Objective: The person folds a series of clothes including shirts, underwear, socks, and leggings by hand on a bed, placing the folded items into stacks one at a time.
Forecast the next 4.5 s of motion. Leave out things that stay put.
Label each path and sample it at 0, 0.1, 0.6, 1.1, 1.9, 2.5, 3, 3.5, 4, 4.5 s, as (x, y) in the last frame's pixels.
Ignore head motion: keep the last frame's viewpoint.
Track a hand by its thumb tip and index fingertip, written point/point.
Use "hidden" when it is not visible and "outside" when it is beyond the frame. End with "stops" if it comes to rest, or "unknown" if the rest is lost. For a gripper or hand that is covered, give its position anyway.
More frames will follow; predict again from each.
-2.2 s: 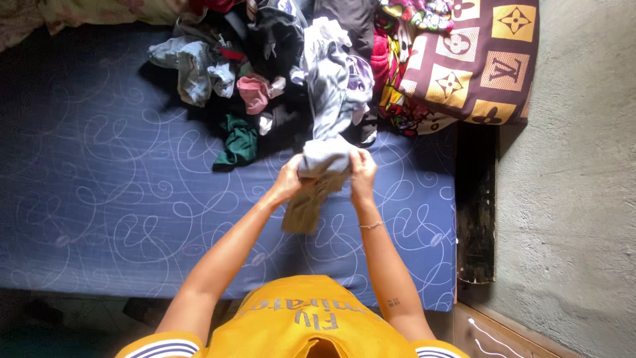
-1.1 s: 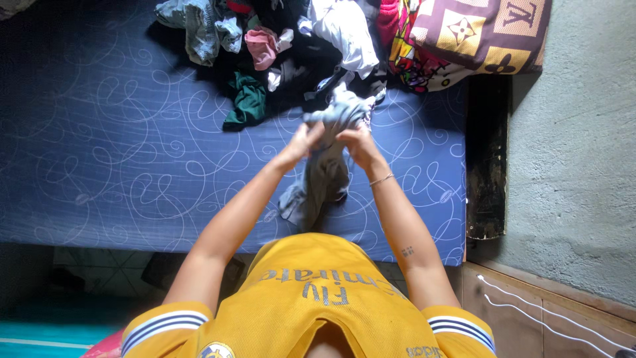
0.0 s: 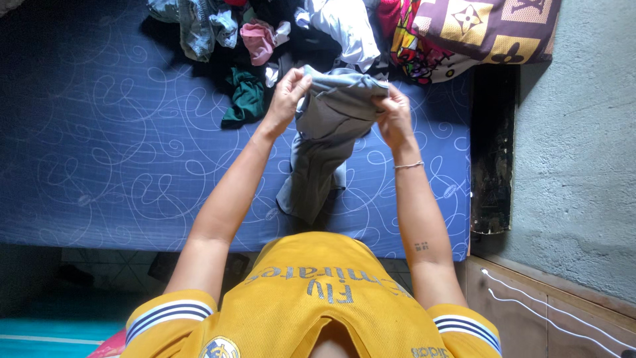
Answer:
grey camisole top: (326, 134) (327, 135) (320, 150) (321, 136) (349, 116) (336, 130) (338, 128) (332, 138) (334, 116) (320, 91)
left hand: (310, 80)/(310, 83) (312, 75)/(310, 79) (326, 110)/(336, 98) (290, 83)/(294, 65) (315, 134)/(314, 130) (326, 109)/(330, 112) (313, 118)/(314, 129) (312, 141)/(311, 141) (328, 65)/(343, 70) (239, 16)/(265, 16)
right hand: (374, 99)/(372, 86) (383, 92)/(380, 78) (329, 120)/(326, 105) (349, 109)/(349, 108) (418, 22)/(415, 18) (325, 159)/(322, 155) (320, 136)/(320, 133) (290, 177)/(291, 174) (349, 149)/(340, 151) (411, 80)/(386, 74)

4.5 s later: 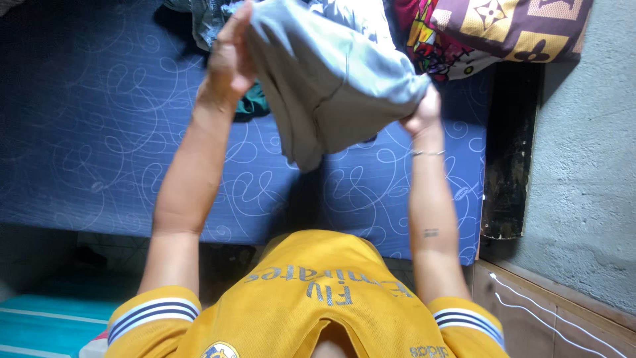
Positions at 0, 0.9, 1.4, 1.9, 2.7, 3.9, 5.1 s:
grey camisole top: (328, 85) (318, 86) (324, 82) (331, 81) (322, 166) (331, 123) (308, 126)
left hand: (243, 6)/(271, 5) (231, 25)/(234, 24) (244, 27)/(244, 20) unknown
right hand: (425, 72)/(398, 66) (412, 93)/(403, 59) (422, 48)/(421, 38) (431, 87)/(433, 76) (368, 208)/(378, 214) (332, 141)/(336, 117) (350, 156)/(343, 153)

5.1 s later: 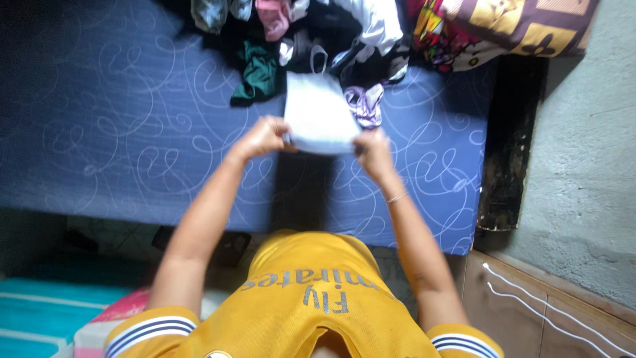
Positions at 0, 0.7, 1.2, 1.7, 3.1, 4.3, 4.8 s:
grey camisole top: (318, 115) (319, 127) (325, 133) (367, 102) (454, 128) stops
left hand: (293, 150)/(296, 138) (290, 106)/(282, 99) (312, 144)/(291, 150) (345, 102)/(345, 99) (357, 130)/(361, 114) (358, 81)/(359, 89) (359, 85)/(361, 81)
right hand: (360, 150)/(353, 147) (355, 117)/(360, 108) (340, 147)/(352, 153) (399, 119)/(399, 116) (372, 133)/(372, 127) (393, 107)/(389, 112) (376, 89)/(375, 85)

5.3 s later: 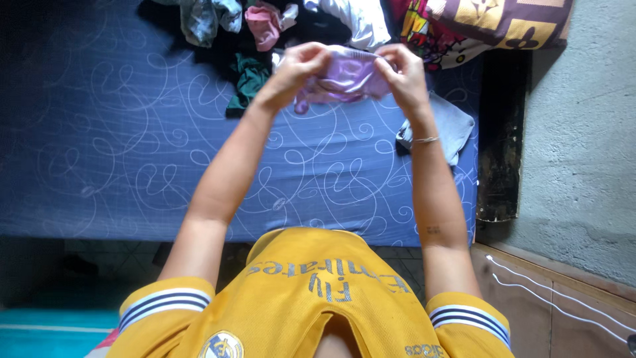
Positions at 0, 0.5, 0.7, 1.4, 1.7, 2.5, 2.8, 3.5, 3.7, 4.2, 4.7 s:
lilac underwear: (344, 77) (330, 71) (324, 97) (335, 76) (338, 69) (334, 92) (335, 95) (334, 88) (340, 95) (331, 106) (359, 116)
left hand: (327, 56)/(333, 59) (318, 37)/(323, 42) (339, 66)/(340, 71) (298, 67)/(284, 66) (299, 50)/(283, 45) (298, 71)/(294, 62) (336, 89)/(332, 58) (330, 107)/(333, 88) (319, 115)/(328, 107) (321, 104)/(332, 107) (350, 117)/(352, 106)
right hand: (370, 66)/(372, 67) (355, 99)/(357, 94) (359, 102)/(359, 81) (394, 74)/(381, 66) (386, 68)/(386, 64) (373, 75)/(379, 72) (346, 86)/(337, 64) (341, 83)/(337, 78) (361, 82)/(354, 74) (332, 132)/(329, 114) (363, 123)/(368, 119)

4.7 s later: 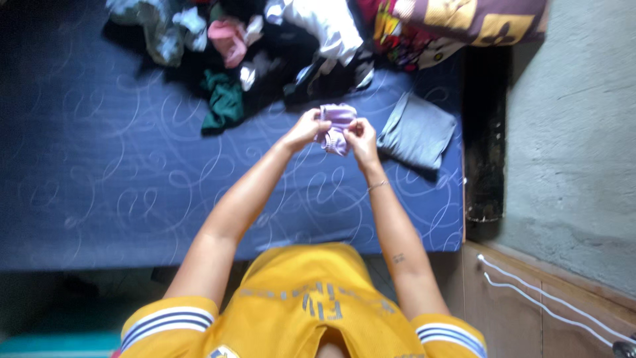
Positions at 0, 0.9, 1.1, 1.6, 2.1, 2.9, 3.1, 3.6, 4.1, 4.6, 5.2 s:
lilac underwear: (337, 127) (383, 99) (383, 106) (377, 109) stops
pink underwear: (228, 42) (228, 42) (228, 42) (228, 42) (228, 42) (252, 48) (274, 83) (274, 122) (287, 146) (278, 116) (271, 123)
left hand: (330, 126)/(331, 114) (355, 134)/(369, 119) (353, 135)/(366, 118) (320, 99)/(328, 79) (239, 61)/(223, 32) (265, 61)/(261, 54) (270, 60)/(264, 48) (275, 93)/(273, 89) (277, 108)/(278, 111) (243, 104)/(248, 97) (269, 95)/(267, 89)
right hand: (344, 132)/(348, 127) (371, 121)/(383, 103) (368, 127)/(381, 110) (336, 100)/(340, 74) (270, 72)/(262, 55) (273, 70)/(266, 51) (274, 72)/(269, 48) (292, 114)/(296, 87) (294, 108)/(293, 100) (323, 90)/(312, 87) (294, 98)/(295, 98)

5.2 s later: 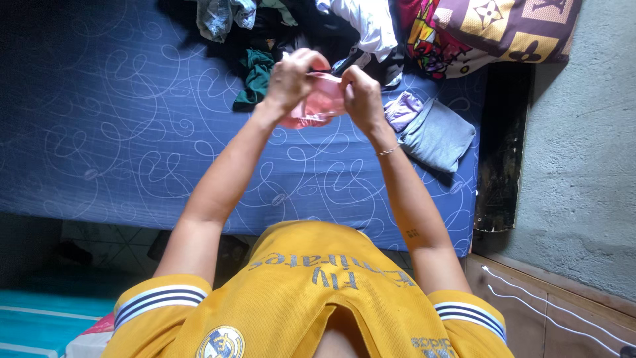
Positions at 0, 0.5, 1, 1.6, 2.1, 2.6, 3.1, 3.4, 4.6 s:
pink underwear: (318, 101) (340, 86) (336, 108) (327, 102) (325, 110) (313, 107) (329, 114) (325, 117) (323, 107)
left hand: (322, 76)/(322, 70) (284, 80)/(297, 74) (316, 98)/(331, 70) (322, 92)/(342, 68) (277, 92)/(289, 86) (264, 84)/(265, 80) (260, 111)/(272, 110) (266, 107)/(270, 113) (267, 85)/(268, 80)
right hand: (342, 83)/(344, 82) (408, 78)/(401, 67) (364, 97)/(369, 85) (327, 117)/(318, 117) (359, 112)/(356, 103) (356, 100)/(354, 97) (387, 96)/(380, 93) (382, 106)/(378, 113) (387, 92)/(395, 92)

